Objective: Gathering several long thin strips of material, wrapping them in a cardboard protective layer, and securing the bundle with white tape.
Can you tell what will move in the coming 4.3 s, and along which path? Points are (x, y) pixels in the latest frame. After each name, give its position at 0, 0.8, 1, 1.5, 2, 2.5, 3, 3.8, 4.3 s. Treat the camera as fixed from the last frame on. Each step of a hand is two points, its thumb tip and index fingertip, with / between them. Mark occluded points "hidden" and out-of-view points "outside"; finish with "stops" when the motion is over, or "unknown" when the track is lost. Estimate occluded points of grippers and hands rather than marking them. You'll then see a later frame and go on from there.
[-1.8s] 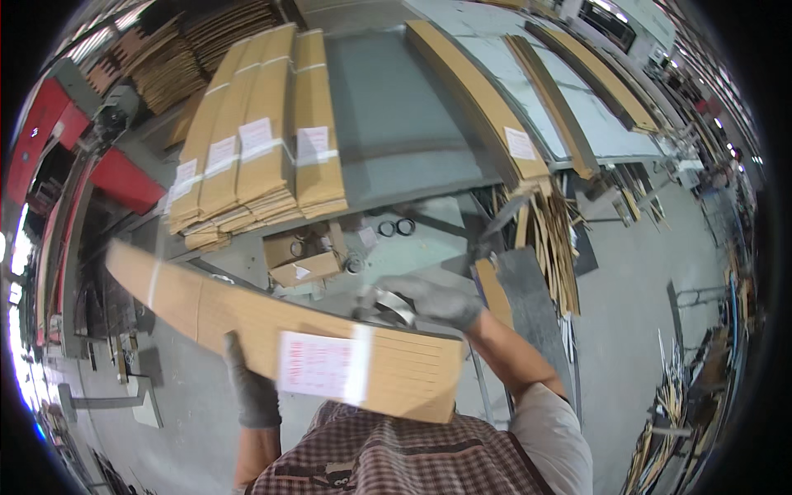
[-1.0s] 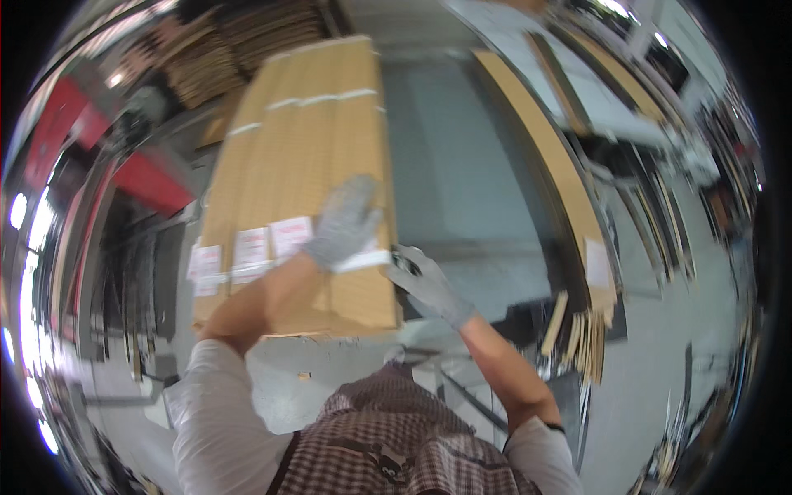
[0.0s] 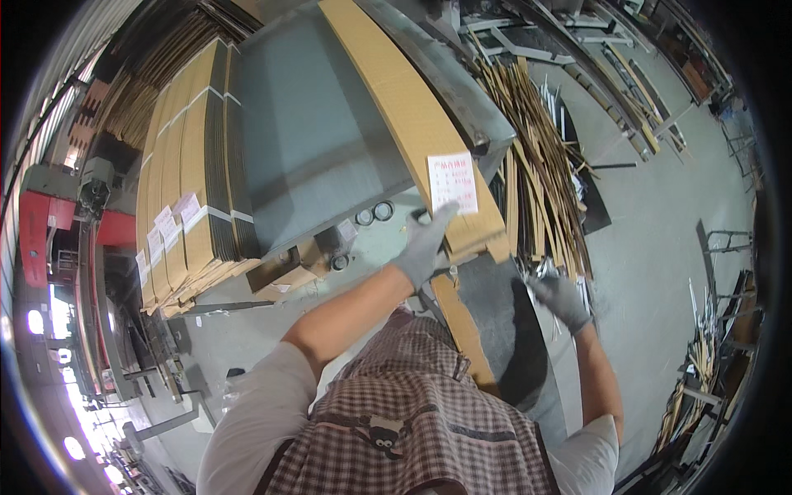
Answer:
long cardboard-wrapped bundle with label: (406, 105) (403, 138) (403, 138) (403, 138) (415, 148) (410, 145) (429, 162) (428, 158) (417, 142)
roll of white tape: (540, 271) (490, 217) (479, 253) (458, 261) (447, 265) (483, 241) hidden hidden hidden
left hand: (451, 205)/(431, 203) (455, 262)/(425, 229) (444, 279)/(445, 278) (456, 267)/(471, 260) (450, 277)/(448, 281) (474, 255)/(474, 240) (483, 276)/(478, 210) (445, 225)/(432, 219) (456, 261)/(435, 250)
right hand: (526, 286)/(538, 287) (497, 257)/(476, 213) (497, 272)/(461, 230) (486, 235)/(505, 212) (453, 264)/(485, 207) (457, 261)/(484, 200) (498, 228)/(503, 228) (486, 193)/(485, 195) (487, 253)/(487, 218)

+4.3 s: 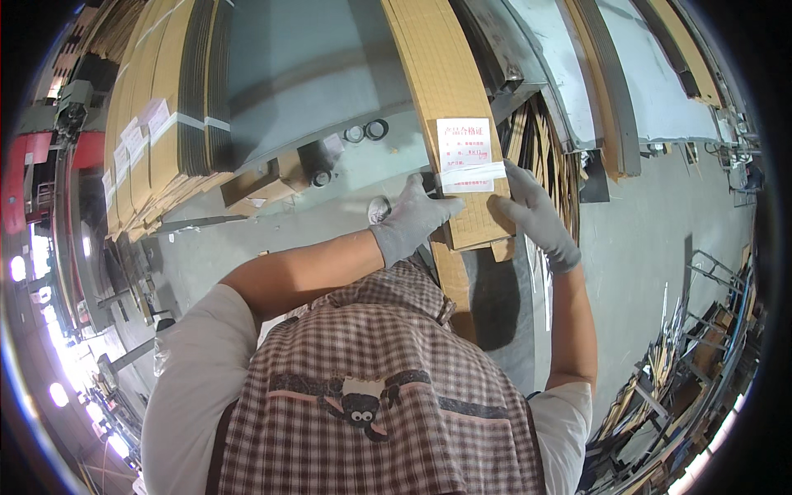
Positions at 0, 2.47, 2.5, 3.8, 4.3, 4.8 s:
long cardboard-wrapped bundle with label: (439, 62) (482, 175) (482, 175) (493, 293) (487, 304) (480, 277)
roll of white tape: hidden (532, 141) (525, 139) (530, 189) (528, 197) (532, 151)
left hand: (458, 201)/(435, 183) (445, 169)/(470, 177) (444, 182)/(461, 187) (481, 177)/(461, 155) (467, 195)/(437, 170) (441, 202)/(420, 157)
right hand: (496, 200)/(501, 162) (502, 146)/(520, 132) (487, 161)/(505, 140) (528, 207)/(524, 206) (520, 220)/(508, 206) (525, 192)/(507, 152)

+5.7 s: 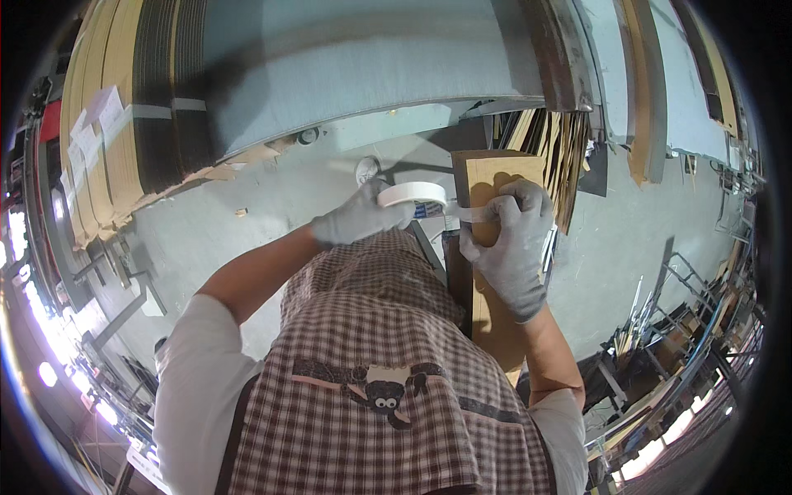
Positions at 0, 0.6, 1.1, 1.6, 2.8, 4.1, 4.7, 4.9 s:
long cardboard-wrapped bundle with label: (497, 334) (500, 343) (489, 340) (489, 340) (489, 340) (337, 301) (293, 319) (274, 332)
roll of white tape: (412, 200) (584, 215) (589, 179) (128, 217) hidden (92, 207) stops
left hand: (435, 213)/(438, 212) (512, 229)/(530, 157) (442, 192)/(411, 148) (114, 228)/(100, 207) (330, 318)/(346, 300) (256, 371)/(246, 348) (242, 392)/(223, 354) (233, 374)/(234, 338)
right hand: (469, 232)/(492, 209) (572, 215)/(571, 203) (586, 184)/(579, 169) (393, 292)/(407, 250) (327, 380)/(341, 362) (286, 371)/(298, 336) (271, 373)/(242, 378) (255, 379)/(251, 355)

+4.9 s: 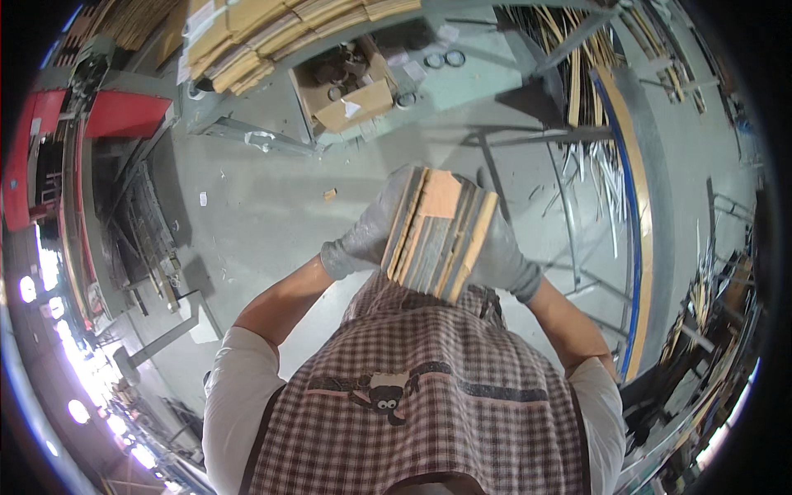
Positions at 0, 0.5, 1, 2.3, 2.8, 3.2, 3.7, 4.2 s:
long cardboard-wrapped bundle with label: (439, 235) (368, 236) (372, 208) (342, 67) (333, 49) outside outside outside
left hand: (426, 233)/(427, 180) (331, 239)/(355, 225) (280, 240)/(299, 209) (388, 95)/(275, 76) (389, 89)/(310, 57) (238, 18)/(211, 11) (230, 97)/(247, 83) (258, 105)/(262, 100)
right hand: (438, 271)/(470, 176) (374, 280)/(376, 199) (445, 214)/(398, 178) (505, 221)/(505, 176) (508, 181)/(485, 163) (506, 44)/(488, 10) outside outside

